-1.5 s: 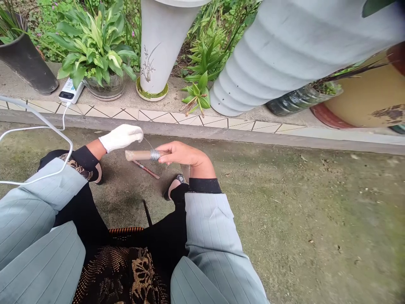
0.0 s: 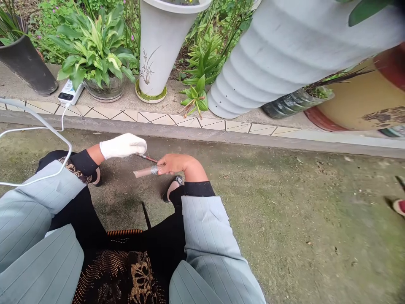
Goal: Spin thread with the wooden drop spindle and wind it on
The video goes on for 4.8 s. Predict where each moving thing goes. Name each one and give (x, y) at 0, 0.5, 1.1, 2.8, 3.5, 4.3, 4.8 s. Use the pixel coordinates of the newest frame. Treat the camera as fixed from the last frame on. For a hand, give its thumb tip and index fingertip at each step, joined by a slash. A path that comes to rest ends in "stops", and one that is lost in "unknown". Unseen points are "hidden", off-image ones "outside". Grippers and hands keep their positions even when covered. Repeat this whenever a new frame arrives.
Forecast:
thick crooked wooden stick wound with grey thread: (156, 170) (175, 133) (173, 142) (173, 144) (181, 137) (198, 130) (163, 173)
left hand: (145, 151)/(141, 156) (147, 154)/(144, 160) (145, 148)/(143, 154) (136, 137)/(135, 142) (146, 157)/(142, 161) (145, 158)/(142, 162) (143, 155)/(139, 159)
right hand: (160, 175)/(162, 176) (172, 133)/(167, 136) (169, 144)/(169, 146) (167, 152)/(162, 151) (178, 139)/(174, 139) (191, 128)/(184, 130) (168, 176)/(167, 177)

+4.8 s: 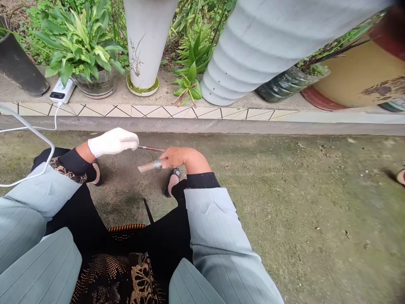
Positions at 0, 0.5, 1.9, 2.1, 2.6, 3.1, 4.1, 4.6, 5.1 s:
thick crooked wooden stick wound with grey thread: (159, 164) (172, 123) (170, 133) (185, 117) (153, 168) (170, 127) (165, 135) (165, 139) (153, 165)
thin reddish-brown stick: (151, 149) (152, 146) (151, 141) stops
left hand: (136, 145)/(133, 150) (143, 152)/(140, 157) (138, 138)/(137, 143) (145, 158)/(142, 163) (133, 136)/(132, 139) (146, 153)/(143, 158) (140, 167)/(135, 169) unknown
right hand: (165, 167)/(164, 167) (162, 127)/(162, 128) (164, 140)/(158, 136) (179, 114)/(175, 116) (159, 175)/(154, 175) (165, 128)/(163, 131) (162, 140)/(164, 141) (160, 148)/(157, 148) (157, 169)/(158, 170)

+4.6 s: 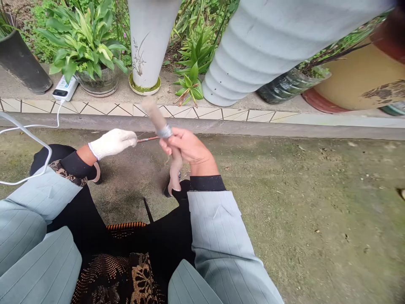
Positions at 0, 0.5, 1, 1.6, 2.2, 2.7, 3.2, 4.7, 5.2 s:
thick crooked wooden stick wound with grey thread: (167, 136) (154, 163) (180, 121) (149, 165) (165, 138) (170, 128) (153, 162) (183, 125) (166, 139)
right hand: (161, 145)/(158, 145) (158, 167)/(159, 168) (170, 123)/(169, 127) (155, 172)/(151, 170) (164, 144)/(166, 143) (169, 123)/(165, 131) (156, 167)/(158, 167) (178, 122)/(177, 126) (163, 144)/(160, 146)

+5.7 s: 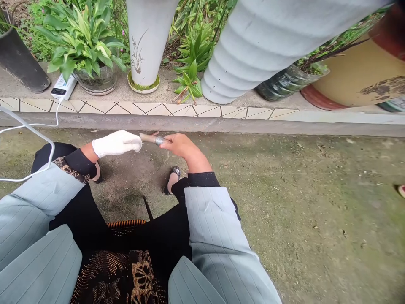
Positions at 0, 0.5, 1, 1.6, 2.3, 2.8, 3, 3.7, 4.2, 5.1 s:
thick crooked wooden stick wound with grey thread: (161, 142) (147, 163) (157, 140) (177, 124) (157, 152) (158, 145) (150, 171) (161, 141) (165, 138) (192, 118)
thin reddish-brown stick: (154, 134) (148, 137) (147, 146) (150, 138) (147, 139) (150, 136) (146, 142) (143, 140) stops
left hand: (140, 147)/(137, 152) (137, 137)/(135, 142) (141, 150)/(137, 155) (143, 149)/(140, 155) (139, 139)/(137, 144) (143, 154)/(138, 160) (140, 143)/(137, 148) (140, 152)/(136, 157) (136, 135)/(136, 141) (139, 144)/(138, 149)
right hand: (161, 147)/(161, 146) (150, 169)/(151, 169) (157, 146)/(158, 145) (171, 122)/(171, 126) (156, 159)/(153, 156) (159, 151)/(162, 150) (155, 177)/(154, 176) (161, 147)/(163, 147) (160, 142)/(158, 141) (179, 118)/(178, 123)

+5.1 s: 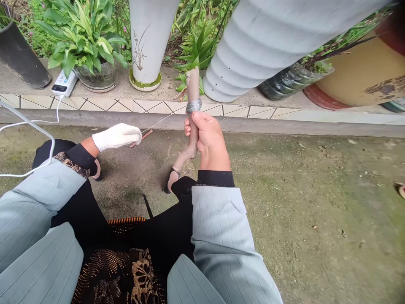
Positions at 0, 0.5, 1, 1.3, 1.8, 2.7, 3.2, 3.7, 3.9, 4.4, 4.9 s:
thick crooked wooden stick wound with grey thread: (194, 115) (156, 161) (170, 132) (159, 144) (169, 131) (186, 117) (151, 164) (176, 127) (161, 141) (174, 127) (154, 157)
thin reddish-brown stick: (142, 138) (145, 140) (144, 141) (149, 135) (144, 141) (142, 142) (137, 144) (139, 138) (140, 136) (129, 149) (134, 154)
left hand: (140, 141)/(139, 146) (139, 144)/(136, 149) (141, 139)/(139, 144) (144, 154)/(140, 159) (142, 140)/(139, 145) (142, 141)/(139, 146) (137, 141)/(135, 146) (141, 153)/(139, 158) (140, 154)/(138, 159) (140, 137)/(139, 143) (142, 149)/(140, 153)
right hand: (181, 115)/(179, 121) (159, 164)/(162, 164) (161, 138)/(160, 139) (159, 151)/(162, 151) (162, 135)/(160, 136) (174, 123)/(170, 123) (156, 169)/(157, 169) (170, 126)/(173, 131) (161, 147)/(164, 148) (168, 131)/(166, 133) (157, 162)/(160, 163)

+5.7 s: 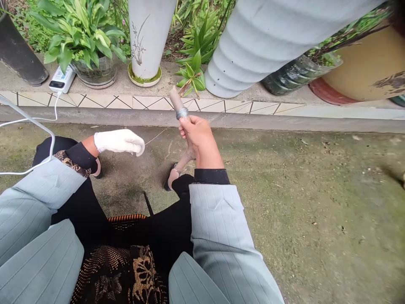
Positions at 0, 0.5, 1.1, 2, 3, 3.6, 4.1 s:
thick crooked wooden stick wound with grey thread: (184, 120) (146, 162) (148, 163) (159, 138) (183, 114) (151, 159) (166, 129)
thin reddish-brown stick: (128, 148) (125, 146) (128, 148) hidden (123, 151) (116, 155) hidden
left hand: (140, 152)/(138, 157) (137, 129)/(136, 135) (140, 138)/(140, 142) unknown
right hand: (178, 117)/(179, 124) (150, 167)/(149, 166) (153, 166)/(156, 166) (158, 146)/(158, 146) (171, 118)/(170, 124) (154, 164)/(157, 165) (163, 135)/(167, 137)

